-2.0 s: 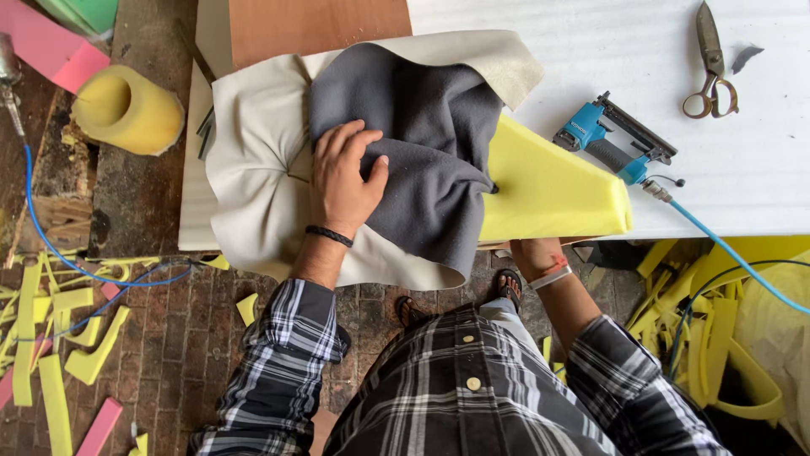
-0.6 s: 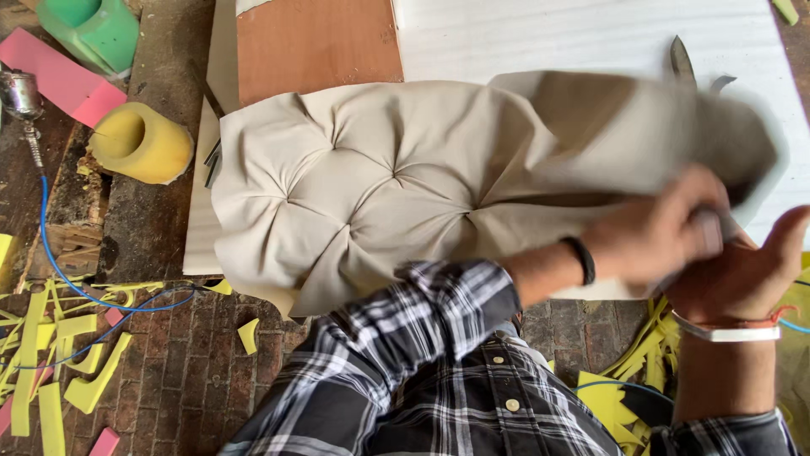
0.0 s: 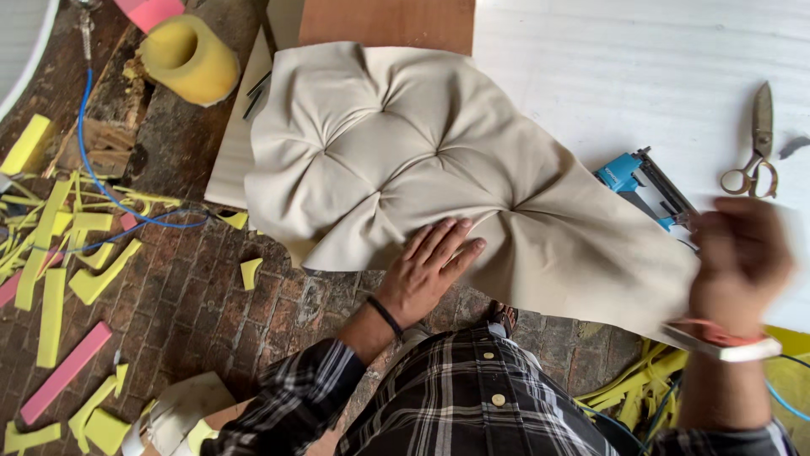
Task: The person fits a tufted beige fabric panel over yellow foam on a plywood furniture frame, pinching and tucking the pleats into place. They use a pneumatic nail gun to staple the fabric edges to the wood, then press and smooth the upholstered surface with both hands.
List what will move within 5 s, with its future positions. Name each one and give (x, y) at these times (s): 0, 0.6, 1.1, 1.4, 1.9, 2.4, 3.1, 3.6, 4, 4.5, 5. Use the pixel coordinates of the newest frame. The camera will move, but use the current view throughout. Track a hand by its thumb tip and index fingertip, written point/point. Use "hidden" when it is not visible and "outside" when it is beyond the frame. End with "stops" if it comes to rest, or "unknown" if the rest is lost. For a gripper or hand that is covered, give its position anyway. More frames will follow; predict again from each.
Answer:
tufted beige fabric panel: (456, 184) (455, 188) (446, 185) (440, 177) (428, 178) (429, 176) (424, 177) (426, 174) (423, 166) (425, 167) (419, 160)
left hand: (451, 268)/(473, 240) (450, 285)/(462, 275) (410, 166)/(401, 167) (402, 173)/(396, 172) (392, 172)/(383, 165) (389, 158)/(377, 159) (374, 160)/(369, 165) (382, 166)/(370, 161) (363, 154)/(359, 158) (380, 137)/(378, 138) (372, 144)/(366, 147)
right hand: (695, 225)/(701, 211) (517, 220)/(514, 209) (432, 156)/(426, 153) (419, 157)/(413, 154) (397, 158)/(397, 153) (391, 139)/(392, 134) (385, 143)/(385, 139) (384, 138)/(384, 138) (393, 138)/(388, 132) (402, 135)/(390, 128) (400, 128)/(396, 125)

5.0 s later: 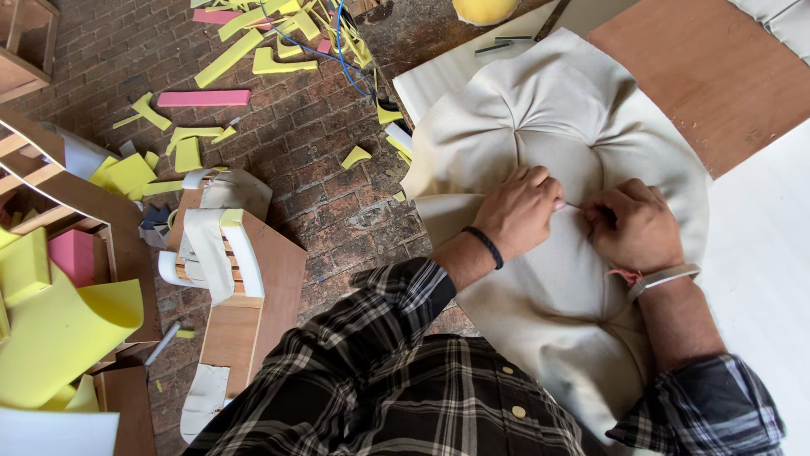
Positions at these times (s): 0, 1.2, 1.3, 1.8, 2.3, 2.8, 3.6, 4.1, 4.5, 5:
tufted beige fabric panel: (580, 251) (581, 268) (573, 274) (569, 318) (571, 326) (585, 285) (578, 288) (570, 287) (569, 282) (581, 310)
left hand: (561, 203)/(553, 199) (515, 138)/(520, 132) (508, 132)/(517, 124) (680, 215)/(707, 164) (703, 197)/(703, 182) (642, 286)/(675, 218) (596, 292)/(606, 288) (605, 339)/(614, 333) (639, 347)/(638, 339) (590, 428)/(673, 389)
right hand: (593, 212)/(594, 207) (607, 251)/(604, 242) (606, 265)/(604, 255) (553, 308)/(582, 285) (596, 344)/(623, 321) (727, 238)/(722, 252) (719, 246)/(726, 268) (720, 260)/(731, 280) (714, 257)/(725, 279) outside

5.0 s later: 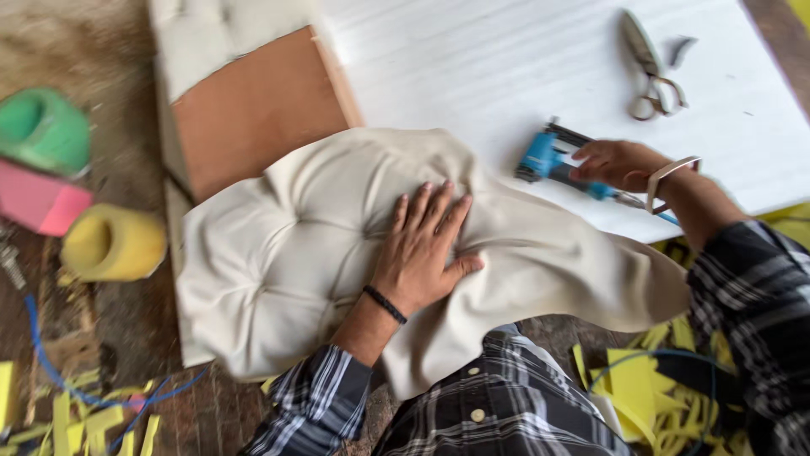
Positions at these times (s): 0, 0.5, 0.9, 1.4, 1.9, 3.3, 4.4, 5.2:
tufted beige fabric panel: (386, 247) (414, 232) (453, 175) (505, 118) (447, 137) (589, 78) hidden hidden
plywood furniture frame with foam padding: (263, 111) (263, 111) (281, 88) (301, 71) (333, 65) (375, 172) (382, 194) (382, 194)
blue pneumatic staple gun: (570, 162) (571, 156) (689, 147) (726, 169) stops
left hand: (487, 262)/(458, 190) (513, 290)/(551, 229) (572, 192)/(612, 124) (469, 72)/(459, 37) (273, 114)/(278, 131) (453, 259)/(452, 252) (326, 345)/(326, 337) (210, 315)/(219, 309)
right hand: (571, 178)/(575, 156) (553, 191)/(556, 160) (662, 176)/(671, 151) (521, 178)/(512, 165) (380, 256)/(365, 182) (598, 199)/(592, 152) (297, 332)/(272, 323) (212, 262)/(193, 244)

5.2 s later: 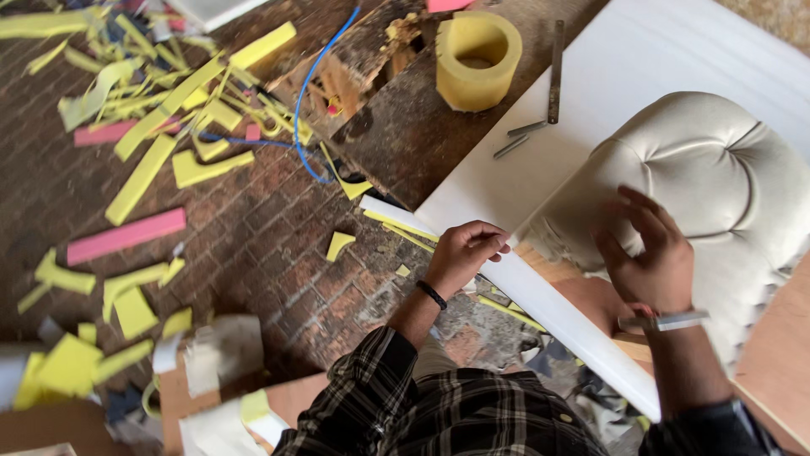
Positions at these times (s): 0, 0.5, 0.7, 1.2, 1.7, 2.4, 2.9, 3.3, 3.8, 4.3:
left hand: (500, 240)/(503, 240) (513, 186)/(507, 152) (521, 179)/(524, 143) (545, 153)/(540, 127) (653, 267)/(667, 249) outside outside outside outside outside
right hand: (603, 235)/(612, 205) (581, 226)/(612, 191) (584, 227)/(611, 195) (575, 230)/(599, 200) outside/(773, 442) outside outside outside outside outside

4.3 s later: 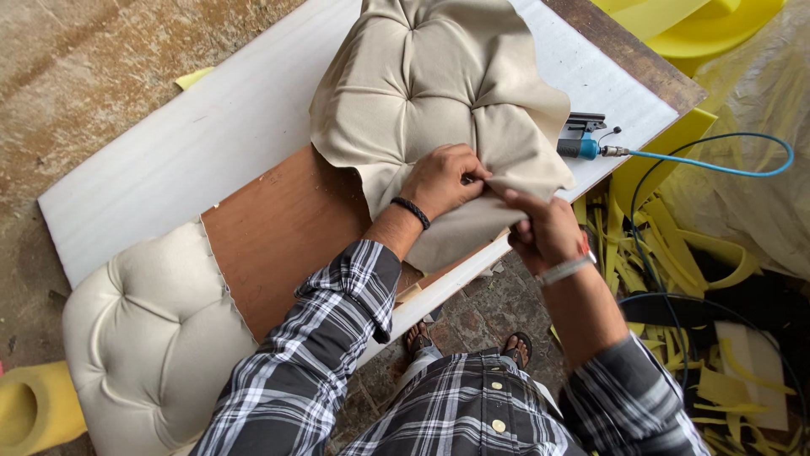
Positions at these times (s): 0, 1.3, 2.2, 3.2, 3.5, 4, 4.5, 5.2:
blue pneumatic staple gun: (576, 137) (576, 137) (576, 137) (576, 137) (569, 128) (561, 159) (539, 273) (507, 279)
left hand: (479, 182)/(479, 176) (475, 170)/(488, 136) (483, 185)/(489, 144) (474, 225)/(487, 164) (471, 225)/(485, 164) (468, 225)/(482, 164) (466, 222)/(495, 170) (464, 214)/(497, 169)
right hand: (510, 194)/(511, 199) (511, 218)/(500, 231) (490, 233)/(492, 246) (538, 206)/(537, 204) (532, 167)/(542, 125) (549, 192)/(567, 162) (528, 271)/(505, 264) (503, 274)/(511, 291)

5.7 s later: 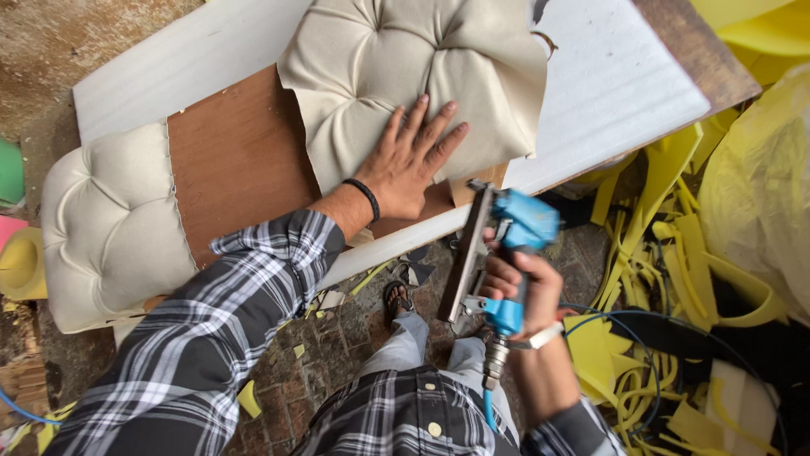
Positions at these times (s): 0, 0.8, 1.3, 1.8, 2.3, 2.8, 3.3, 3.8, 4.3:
tufted beige fabric panel: (411, 70) (401, 77) (391, 87) (396, 80) (410, 86) (417, 98) (423, 33) (421, 70) (420, 101)
blue pneumatic staple gun: (502, 256) (372, 91) (372, 91) (372, 91) (372, 91) (372, 91) (376, 66) (389, 218) (379, 284)
left hand: (417, 188)/(461, 123) (352, 179)/(373, 176) (362, 220)/(369, 218) (370, 245)/(362, 237) (434, 229)/(468, 204) (384, 219)/(395, 168) (383, 204)/(402, 152) (384, 217)/(402, 166) (377, 217)/(396, 164)
right hand: (522, 254)/(491, 237) (392, 187)/(394, 152) (378, 252)/(380, 230) (376, 272)/(368, 254) (367, 262)/(363, 252) (382, 219)/(377, 223) (396, 108)/(407, 37) (408, 248)/(431, 200) (405, 268)/(388, 264)

